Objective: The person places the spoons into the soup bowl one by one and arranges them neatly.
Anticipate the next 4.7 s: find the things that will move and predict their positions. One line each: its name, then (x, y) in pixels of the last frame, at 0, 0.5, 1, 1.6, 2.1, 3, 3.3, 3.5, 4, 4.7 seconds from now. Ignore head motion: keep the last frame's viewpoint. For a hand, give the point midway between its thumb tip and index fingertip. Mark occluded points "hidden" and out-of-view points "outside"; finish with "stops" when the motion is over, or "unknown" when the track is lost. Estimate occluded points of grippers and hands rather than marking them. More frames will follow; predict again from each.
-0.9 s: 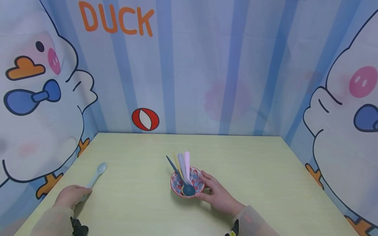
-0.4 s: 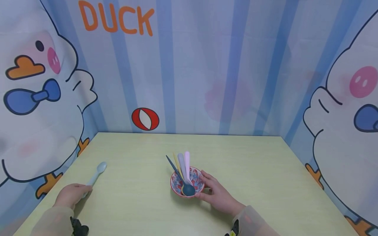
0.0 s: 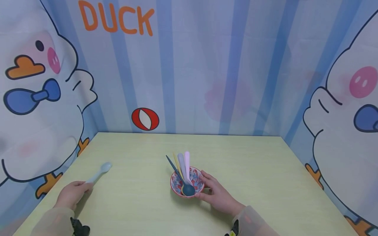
light blue plastic spoon: (96, 176) (94, 174) (93, 172) (102, 174) (117, 169) (135, 162) (143, 160) (149, 160) (162, 165) (175, 174)
left hand: (98, 179) (93, 174) (94, 170) (99, 169) (114, 162) (130, 153) (138, 151) (143, 151) (157, 155) (168, 162)

